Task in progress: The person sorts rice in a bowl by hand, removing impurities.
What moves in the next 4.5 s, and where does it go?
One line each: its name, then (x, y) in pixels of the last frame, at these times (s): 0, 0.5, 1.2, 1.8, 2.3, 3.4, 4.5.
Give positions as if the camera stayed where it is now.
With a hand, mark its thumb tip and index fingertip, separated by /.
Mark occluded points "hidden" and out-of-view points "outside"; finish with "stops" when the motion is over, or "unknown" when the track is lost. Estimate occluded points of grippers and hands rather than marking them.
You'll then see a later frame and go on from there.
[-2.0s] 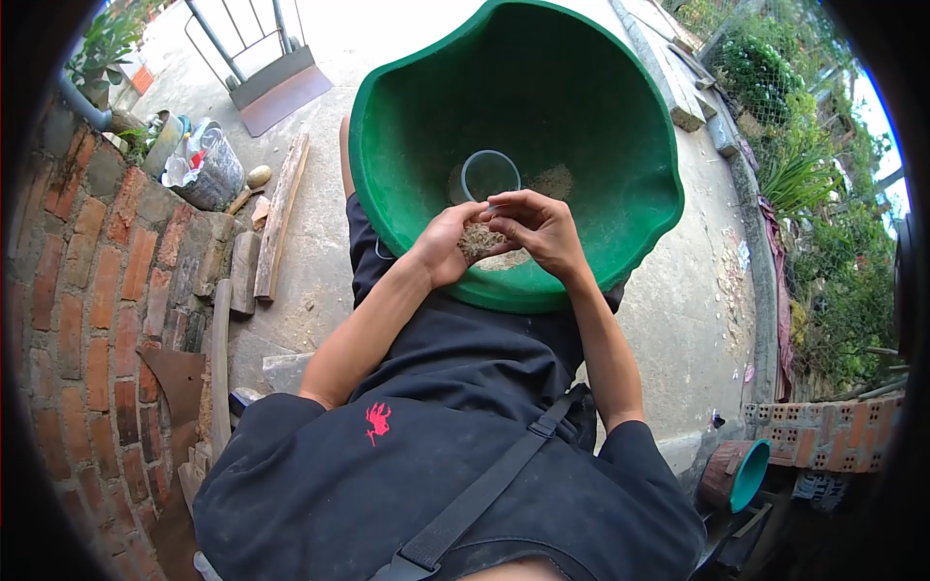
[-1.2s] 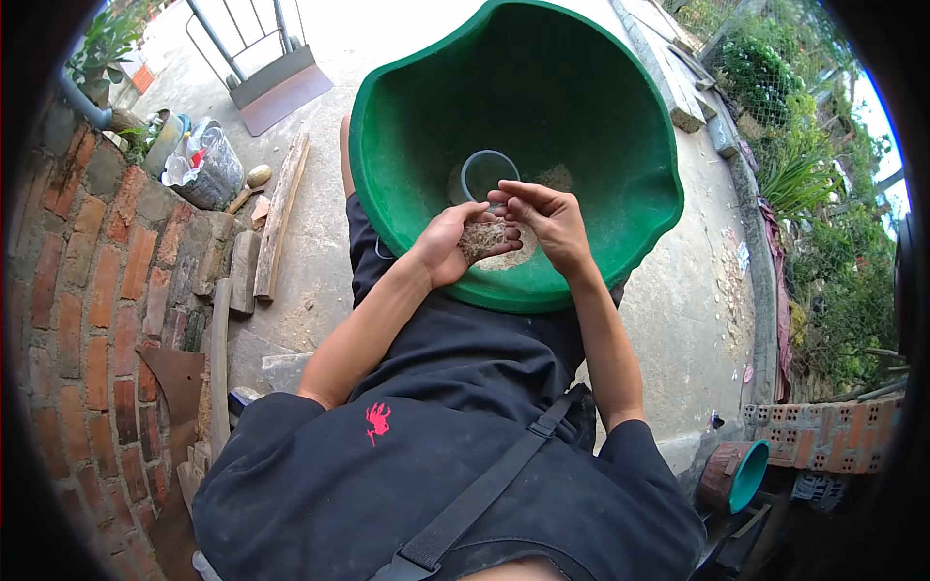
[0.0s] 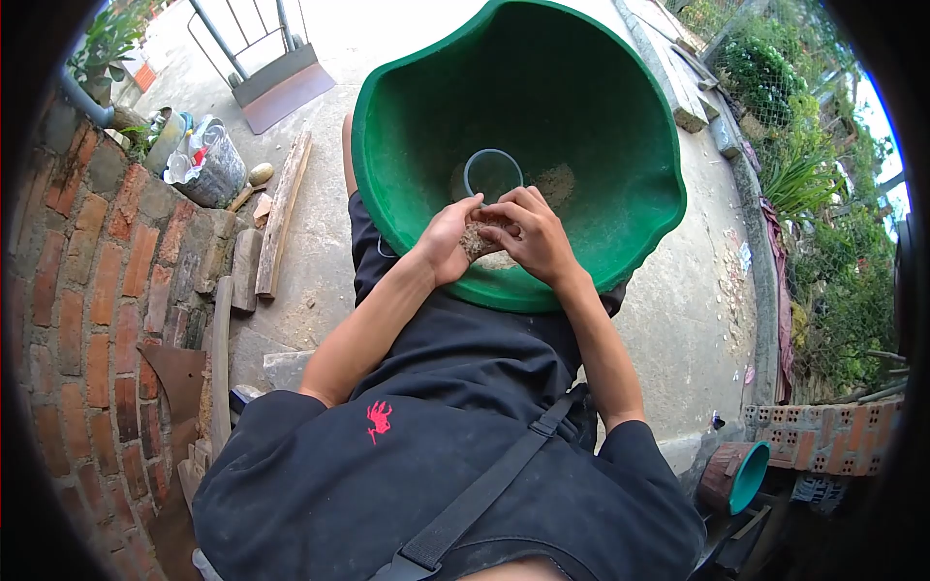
right hand: (489, 231)/(486, 212) (499, 224)/(494, 213) (513, 210)/(507, 201) (510, 188)/(509, 183) (502, 245)/(508, 220) (528, 220)/(515, 212) (500, 213)/(497, 201)

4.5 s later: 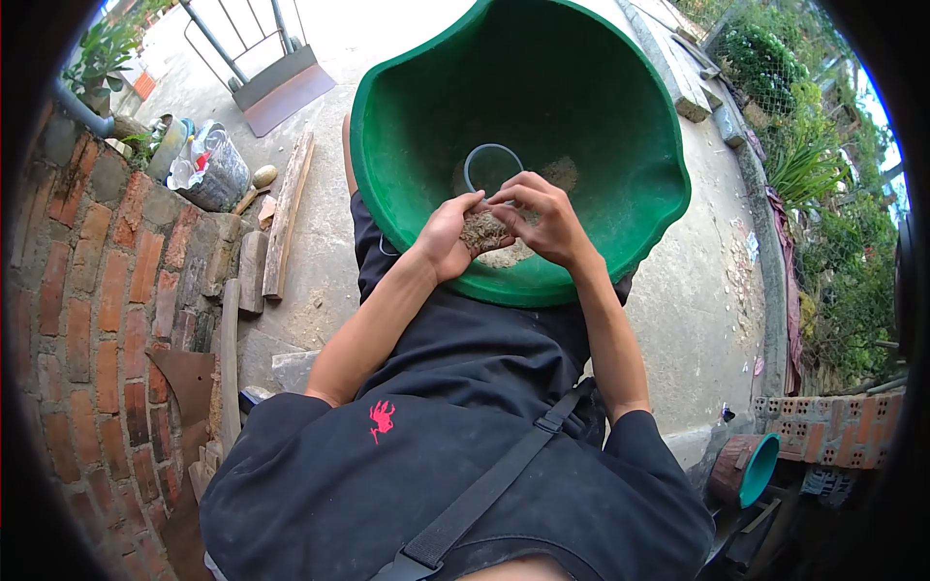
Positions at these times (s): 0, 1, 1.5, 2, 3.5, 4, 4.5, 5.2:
left hand: (477, 192)/(507, 205) (474, 186)/(508, 204) (471, 182)/(514, 210) (473, 184)/(514, 211) (470, 187)/(499, 202) (469, 188)/(489, 202) (475, 187)/(504, 206) (472, 185)/(516, 213)
right hand: (502, 207)/(498, 196) (482, 221)/(478, 212) (514, 188)/(503, 183) (518, 189)/(505, 186) (487, 229)/(483, 211) (477, 236)/(482, 220) (494, 214)/(494, 208) (524, 201)/(517, 206)

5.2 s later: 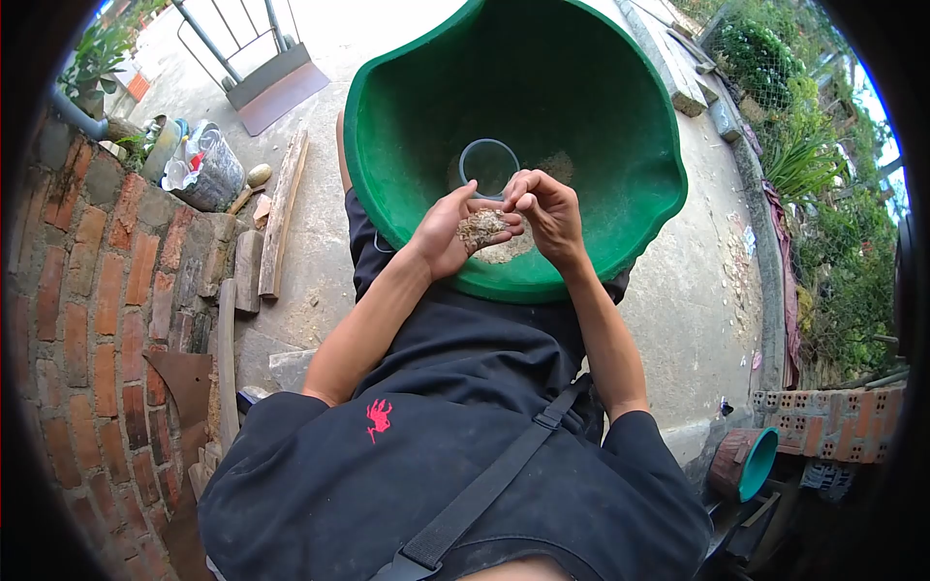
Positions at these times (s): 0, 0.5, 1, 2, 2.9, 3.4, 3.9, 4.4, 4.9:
right hand: (519, 196)/(513, 201) (516, 192)/(508, 197) (485, 211)/(484, 199) (502, 194)/(496, 190) (525, 182)/(510, 177) (517, 172)/(506, 165) (509, 173)/(504, 158) (513, 175)/(507, 157) (485, 213)/(485, 199)

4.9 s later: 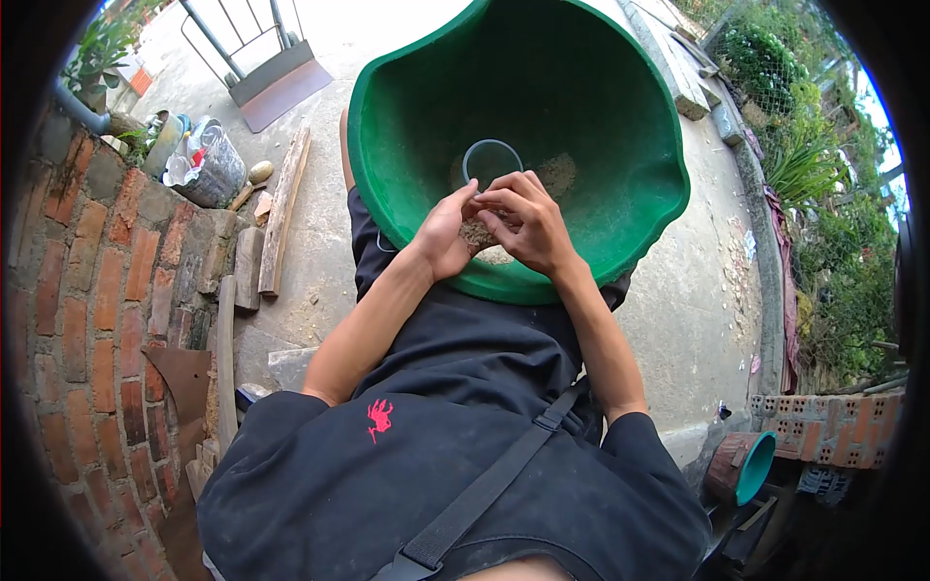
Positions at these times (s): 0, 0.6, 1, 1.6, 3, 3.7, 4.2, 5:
right hand: (488, 214)/(488, 199) (502, 193)/(503, 188) (502, 197)/(500, 184) (498, 205)/(498, 199) (502, 204)/(496, 182) (486, 218)/(480, 206) (492, 213)/(482, 202) (499, 211)/(494, 200)

